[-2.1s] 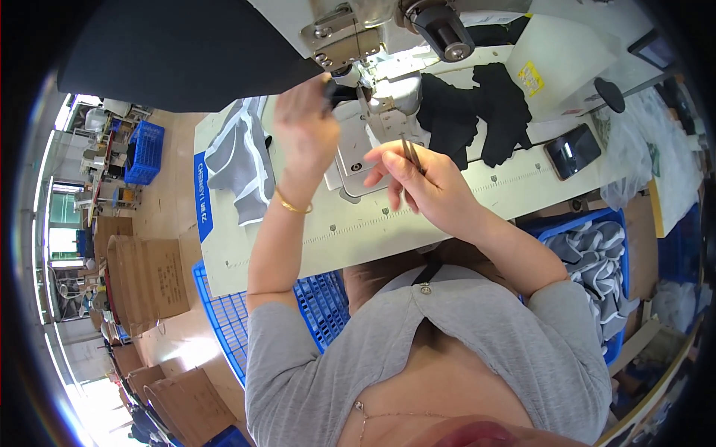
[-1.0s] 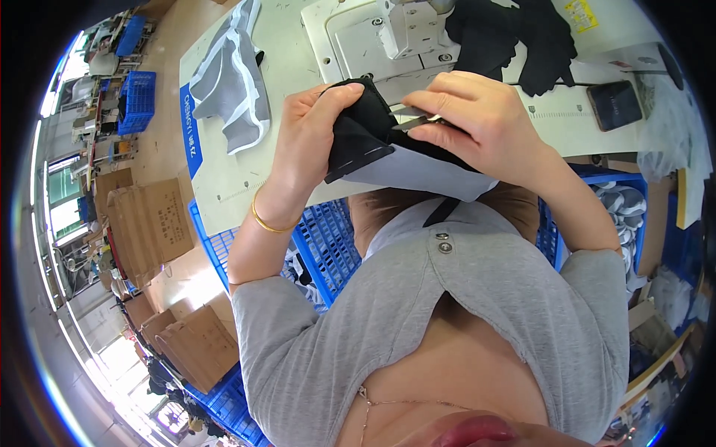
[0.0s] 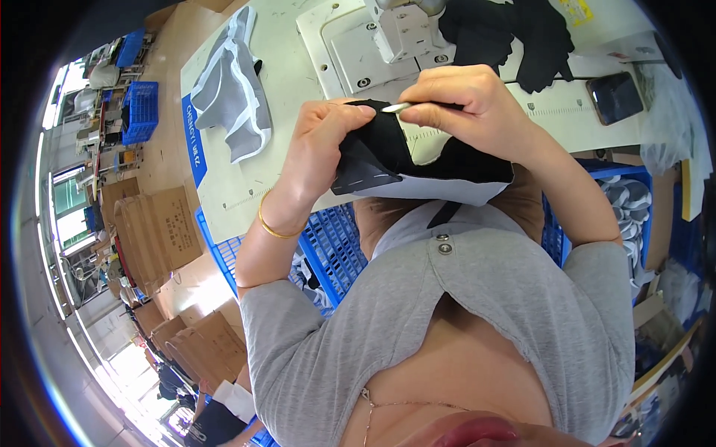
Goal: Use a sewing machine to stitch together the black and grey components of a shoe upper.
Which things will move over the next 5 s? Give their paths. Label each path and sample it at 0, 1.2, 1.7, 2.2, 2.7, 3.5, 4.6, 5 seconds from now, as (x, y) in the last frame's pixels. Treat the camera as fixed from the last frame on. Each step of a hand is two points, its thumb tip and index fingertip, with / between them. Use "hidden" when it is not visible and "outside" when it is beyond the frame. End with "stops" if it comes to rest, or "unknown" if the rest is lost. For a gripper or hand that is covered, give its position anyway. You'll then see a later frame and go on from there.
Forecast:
metal thread snips: (414, 107) (447, 80) (436, 147) (439, 127) (433, 72) (399, 71) (454, 111) (436, 134)
grey and black shoe upper: (414, 170) (400, 120) (384, 124) (383, 121) (387, 121) (430, 155) (241, 265) (270, 294)
left hand: (368, 109)/(385, 124) (352, 141)/(353, 154) (352, 155)/(354, 166) (373, 138)/(322, 127) (322, 91)/(315, 81) (380, 87)/(380, 71) (205, 284)/(212, 280) (230, 262)/(229, 271)
right hand: (409, 120)/(405, 106) (435, 104)/(425, 78) (415, 143)/(401, 127) (405, 121)/(409, 106) (392, 87)/(420, 35) (406, 87)/(412, 57) (422, 130)/(421, 101) (424, 142)/(412, 130)

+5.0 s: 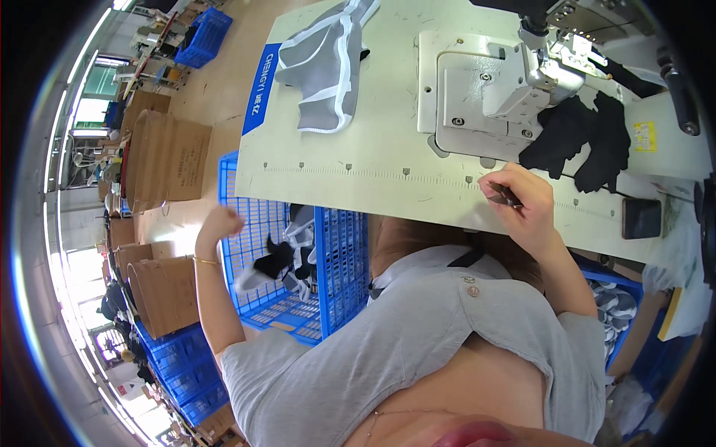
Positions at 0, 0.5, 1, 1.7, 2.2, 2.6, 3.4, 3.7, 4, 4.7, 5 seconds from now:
metal thread snips: (505, 196) (492, 181) (492, 152) (446, 216) (527, 181) (566, 172) (611, 163) (619, 204) (552, 181) (531, 170) (536, 170)
grey and black shoe upper: (322, 69) (351, 64) (374, 93) (440, 194) (476, 208) (492, 215) (506, 216) (505, 208) (499, 218) (503, 222) (506, 225)
black fabric piece: hidden hidden hidden hidden hidden (618, 160) (596, 163) (578, 206) (523, 179) (510, 194) (512, 193)
left hand: (242, 219)/(236, 227) (293, 68)/(291, 45) (338, 50)/(338, 43) (421, 156)/(426, 152) (446, 134)/(455, 131) (477, 140)/(468, 151) (498, 151)/(490, 151) (498, 143)/(500, 149) (495, 149)/(502, 151) (497, 154)/(502, 155) (500, 157)/(505, 153)
right hand: (491, 197)/(489, 184) (470, 183)/(469, 170) (458, 143)/(463, 126) (450, 211)/(456, 203) (506, 170)/(499, 180) (561, 173)/(564, 165) (604, 161)/(611, 160) (579, 200)/(589, 196) (517, 191)/(531, 184) (513, 184)/(524, 170) (520, 187)/(526, 172)

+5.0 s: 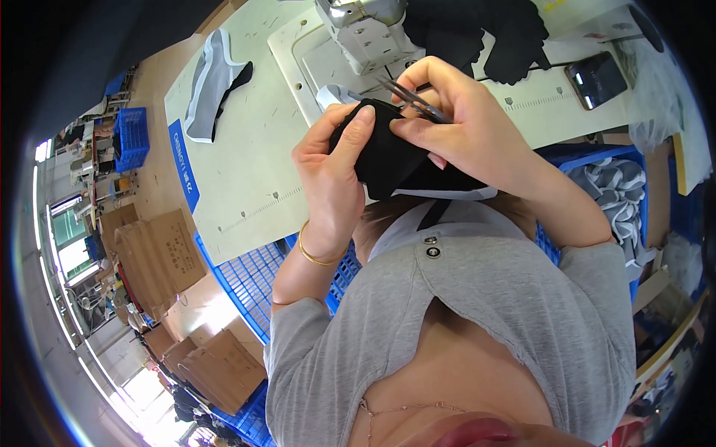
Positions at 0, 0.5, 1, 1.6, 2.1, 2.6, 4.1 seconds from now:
metal thread snips: (414, 101) (458, 113) (433, 113) (429, 81) (412, 16) (396, 27) (421, 24)
grey and black shoe upper: (423, 174) (422, 160) (418, 161) (394, 153) (382, 110) (367, 116) (369, 94)
black fabric piece: (384, 149) (381, 145) (376, 146) (333, 98) (317, 43) (312, 46) (278, 1)
left hand: (368, 114)/(373, 106) (343, 116)/(345, 100) (348, 116)/(350, 101) (333, 52)/(334, 48) (318, 5)/(301, 6) (306, 8)/outside (331, 63)/(338, 18)
right hand: (405, 130)/(407, 109) (441, 117)/(449, 104) (416, 130)/(419, 110) (394, 93)/(408, 97) (378, 34)/(382, 44) (367, 38)/(400, 54) (383, 51)/(356, 38)

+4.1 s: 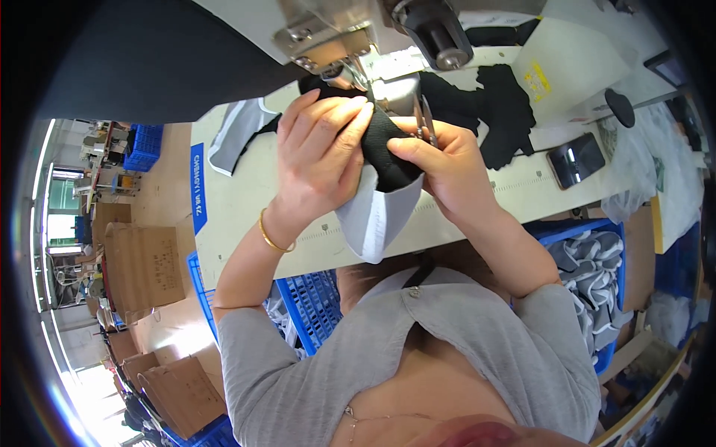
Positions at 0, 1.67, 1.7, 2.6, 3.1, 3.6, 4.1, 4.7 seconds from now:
metal thread snips: (425, 123) (380, 176) (387, 175) (421, 191) (459, 127) (463, 132) (474, 174) (408, 183)
grey and black shoe upper: (378, 173) (371, 210) (373, 216) (374, 231) (380, 225) (380, 230) (375, 229) (370, 247)
black fabric piece: (330, 89) (341, 151) (340, 157) (391, 221) (405, 212) (404, 215) (400, 214) hidden
black fabric piece: hidden hidden hidden (448, 140) (439, 141) (441, 147) (424, 187) (393, 232)
left hand: (354, 142)/(367, 108) (333, 158)/(324, 140) (338, 169)/(330, 150) (358, 208)/(361, 207) (372, 183)/(367, 187) (375, 189)/(373, 187) (368, 186)/(366, 188) (360, 185)/(376, 197)
right hand: (395, 142)/(376, 126) (375, 167)/(377, 127) (376, 166)/(377, 132) (395, 187)/(397, 191) (451, 133)/(458, 125) (458, 136)/(464, 127) (435, 185)/(436, 169) (391, 195)/(398, 185)

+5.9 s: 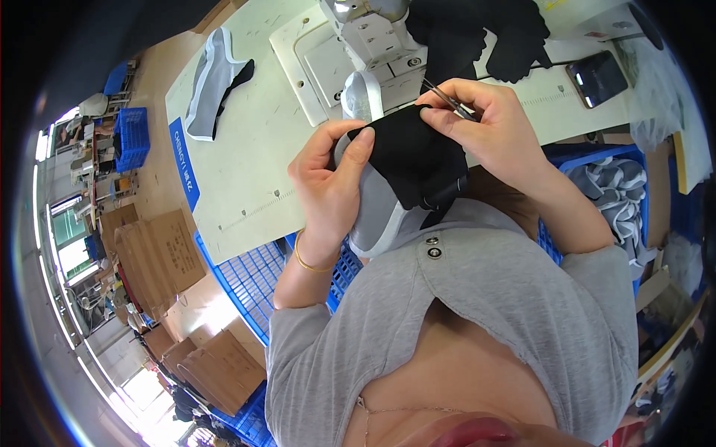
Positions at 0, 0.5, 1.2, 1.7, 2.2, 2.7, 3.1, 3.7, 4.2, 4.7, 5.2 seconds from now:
metal thread snips: (452, 102) (454, 95) (422, 28) (429, 19) (393, 34) (410, 31) (414, 33) (418, 45) (404, 20) (389, 17) (385, 15)
grey and black shoe upper: (383, 184) (385, 182) (281, 72) (284, 54) (258, 61) (252, 38) (246, 37) (250, 32) (247, 24) (241, 21) (241, 17)
black fabric piece: (412, 154) (414, 150) (325, 47) (333, 39) (294, 58) (299, 1) outside outside outside hidden hidden
left hand: (367, 133)/(365, 126) (362, 134)/(361, 128) (290, 20)/(303, 6) outside (141, 68)/(134, 60) (354, 62)/(349, 29) (350, 61)/(353, 32) (336, 72)/(350, 37) (326, 53)/(341, 17) (314, 46)/(328, 5) (306, 40)/(324, 3)
right hand: (426, 116)/(431, 109) (423, 111)/(430, 109) (376, 50)/(377, 48) (376, 34)/(376, 34) (351, 43)/(356, 43) (365, 39)/(364, 40) (373, 45)/(357, 43) (375, 61)/(344, 52) (361, 41)/(333, 31) (349, 39)/(323, 24) (345, 42)/(320, 25)

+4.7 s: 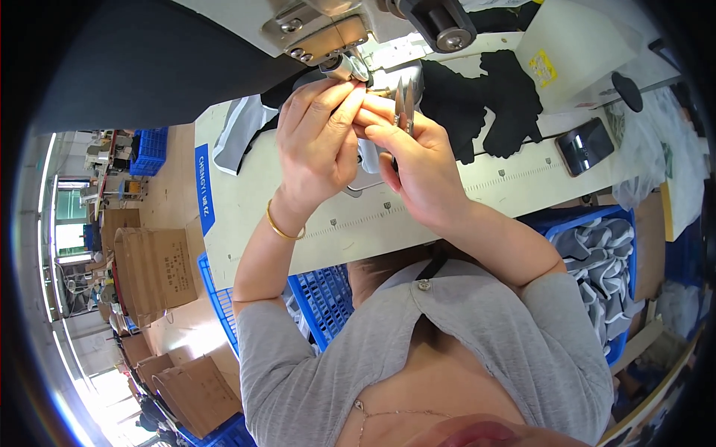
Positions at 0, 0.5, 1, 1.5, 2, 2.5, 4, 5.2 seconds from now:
metal thread snips: (404, 108) (401, 107) (373, 160) (342, 153) (364, 164) (419, 153) (411, 196) (437, 118)
grey and black shoe upper: (291, 89) (292, 87) (319, 101) (261, 177) (374, 223) (371, 210) (405, 216) (365, 193)
left hand: (344, 123)/(359, 91) (339, 118)/(356, 89) (298, 65)/(300, 59) (260, 124)/(256, 117) (345, 187)/(337, 160) (355, 199)/(354, 186) (361, 208)/(361, 198) (349, 90)/(354, 82)
right hand: (372, 124)/(354, 107) (369, 127)/(351, 108) (354, 160)/(335, 138) (328, 156)/(317, 143) (355, 192)/(351, 172) (385, 175)/(377, 154) (403, 205)/(392, 193) (396, 126)/(402, 134)

